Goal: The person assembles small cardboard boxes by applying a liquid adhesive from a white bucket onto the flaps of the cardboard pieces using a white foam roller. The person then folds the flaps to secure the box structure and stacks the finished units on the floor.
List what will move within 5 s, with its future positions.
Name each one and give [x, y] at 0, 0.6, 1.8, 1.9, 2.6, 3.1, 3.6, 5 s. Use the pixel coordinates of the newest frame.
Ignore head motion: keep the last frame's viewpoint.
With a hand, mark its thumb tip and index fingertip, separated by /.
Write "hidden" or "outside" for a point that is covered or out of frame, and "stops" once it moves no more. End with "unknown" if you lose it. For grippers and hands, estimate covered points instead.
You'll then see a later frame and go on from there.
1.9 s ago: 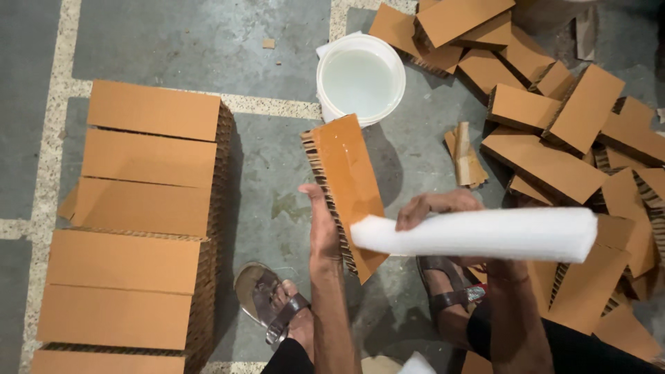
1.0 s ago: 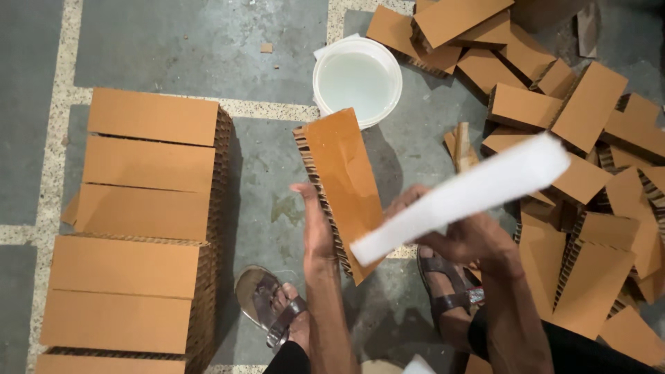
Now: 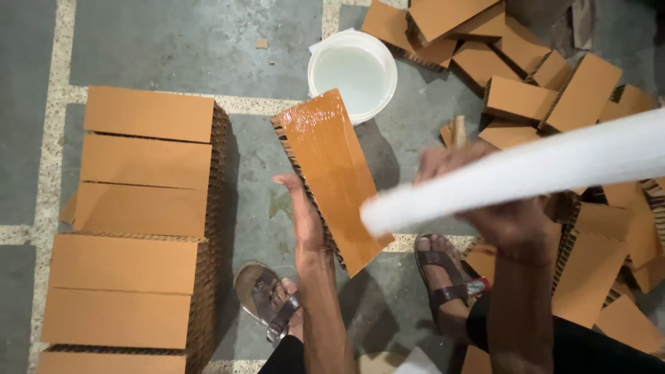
white foam strip: [519, 172] [506, 198] [463, 234] [471, 252] [493, 67] [489, 180] [465, 199] [501, 175]
brown honeycomb cardboard piece: [332, 182] [317, 173] [307, 162] [307, 172] [327, 185] [303, 175] [280, 167] [279, 171]
left hand: [278, 179]/[326, 158] [262, 174]/[305, 152] [251, 179]/[294, 153] [248, 179]/[293, 150] [271, 185]/[315, 165] [246, 186]/[286, 154] [227, 193]/[261, 151] [291, 209]/[253, 185]
right hand: [440, 214]/[440, 189] [433, 225]/[418, 209] [398, 247]/[381, 237] [402, 242]/[384, 244] [382, 118]/[381, 95] [411, 225]/[399, 207] [386, 211]/[388, 194] [423, 220]/[433, 186]

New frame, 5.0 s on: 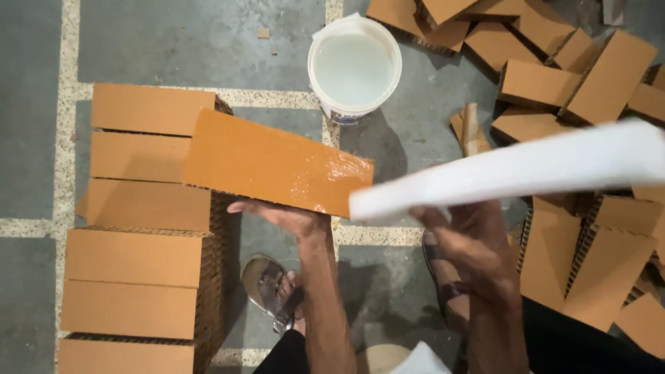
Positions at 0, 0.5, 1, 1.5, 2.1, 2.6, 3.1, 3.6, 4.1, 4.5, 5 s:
white foam strip: [509, 172] [482, 181] [652, 186] outside [638, 72] [452, 5] [444, 66] [498, 140] [509, 196] [583, 146] [534, 206]
brown honeycomb cardboard piece: [279, 164] [315, 169] [359, 170] stops
brown honeycomb cardboard piece: [532, 127] [532, 127] [532, 127] [572, 143] [461, 173] [374, 197] [366, 190] [412, 226] [420, 240] [428, 242] [433, 237]
left hand: [292, 203]/[254, 178] [287, 203]/[289, 165] [359, 180]/[348, 167] [531, 146]/[514, 162] [384, 193]/[391, 179] [291, 213]/[330, 169] [306, 185]/[358, 165] [343, 197]/[377, 175] [345, 197]/[381, 176] [354, 200]/[389, 180] [353, 191]/[393, 179]
right hand: [422, 220]/[434, 183] [411, 232]/[411, 206] [617, 157]/[621, 148] outside [541, 90]/[561, 76] [399, 49]/[402, 34] [424, 88]/[422, 89] [423, 149]/[431, 138] [425, 204]/[431, 184] [468, 159]/[480, 144] [446, 218]/[447, 203]

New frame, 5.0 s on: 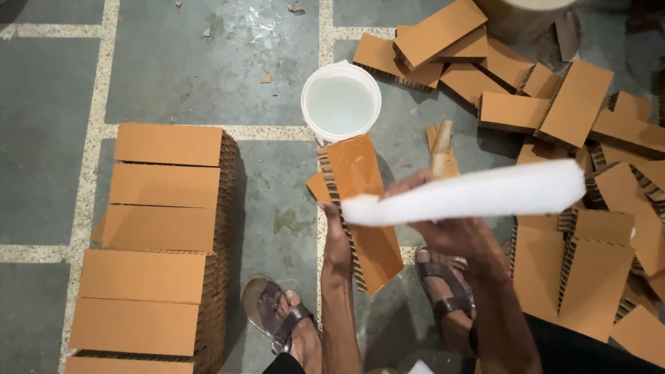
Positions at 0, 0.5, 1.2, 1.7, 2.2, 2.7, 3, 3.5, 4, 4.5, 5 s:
white foam strip: [465, 195] [468, 109] [440, 114] [465, 147] [367, 56] [379, 70] [415, 99] [430, 193] [392, 119] [453, 163] [415, 214]
brown honeycomb cardboard piece: [362, 215] [352, 211] [337, 200] [297, 188] [289, 190] [297, 190] [312, 185] [295, 186] [316, 204] [291, 191] [282, 182]
left hand: [321, 201]/[363, 193] [307, 203]/[350, 188] [293, 192]/[340, 174] [256, 193]/[303, 168] [247, 201]/[284, 176] [255, 197]/[292, 175] [268, 189]/[312, 164] [255, 193]/[291, 172] [271, 202]/[314, 180] [253, 194]/[297, 168] [246, 188]/[291, 157]
right hand: [394, 214]/[393, 199] [392, 142]/[395, 117] [366, 152]/[365, 137] [397, 168]/[390, 149] [346, 95]/[344, 84] [371, 103]/[383, 87] [368, 141]/[369, 124] [375, 215]/[371, 204] [338, 135]/[336, 117] [383, 194]/[377, 177] [352, 236]/[344, 225]

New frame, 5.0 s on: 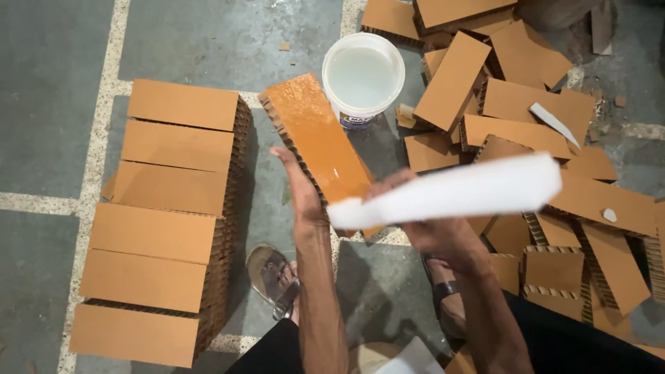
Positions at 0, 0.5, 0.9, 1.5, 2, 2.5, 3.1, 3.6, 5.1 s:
white foam strip: [447, 193] [459, 106] [530, 165] [517, 155] [504, 145] [519, 129] [506, 158] [571, 161] [439, 148]
brown honeycomb cardboard piece: [317, 149] [328, 157] [292, 151] [291, 151] [289, 152] [279, 155] [276, 164] [316, 161] [268, 186]
left hand: [272, 155]/[316, 131] [278, 158]/[324, 130] [243, 170]/[281, 133] [243, 176]/[274, 136] [249, 181]/[269, 135] [313, 181]/[237, 190] [248, 206]/[251, 164] [295, 193]/[282, 156] [296, 178]/[241, 182]
right hand: [379, 211]/[373, 199] [370, 133]/[370, 107] [414, 198]/[418, 182] [409, 220]/[408, 197] [399, 182]/[400, 165] [406, 164]/[412, 156] [394, 208]/[395, 198] [409, 206]/[418, 189] [422, 170]/[415, 166]

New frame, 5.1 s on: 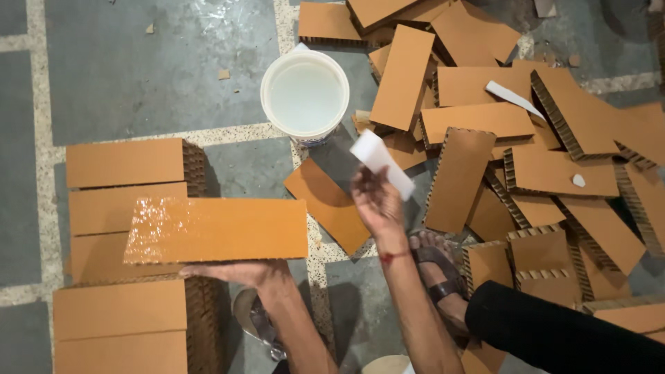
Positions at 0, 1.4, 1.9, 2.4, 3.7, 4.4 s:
white foam strip: [381, 164] [370, 143] stops
brown honeycomb cardboard piece: [217, 231] [244, 223] [302, 199] [329, 204] [340, 199] [343, 199]
brown honeycomb cardboard piece: [458, 180] [458, 180] [479, 167] [364, 200] [374, 203] [379, 202]
left hand: [247, 214]/[186, 235] [207, 258]/[221, 203] [258, 217]/[286, 185] [308, 196]/[339, 181] [324, 185]/[346, 171] [330, 185]/[354, 178]
right hand: [385, 169]/[379, 165] [370, 186]/[355, 183] [452, 173]/[504, 148] [361, 193]/[356, 158] [365, 189]/[359, 156] [369, 192]/[361, 158]

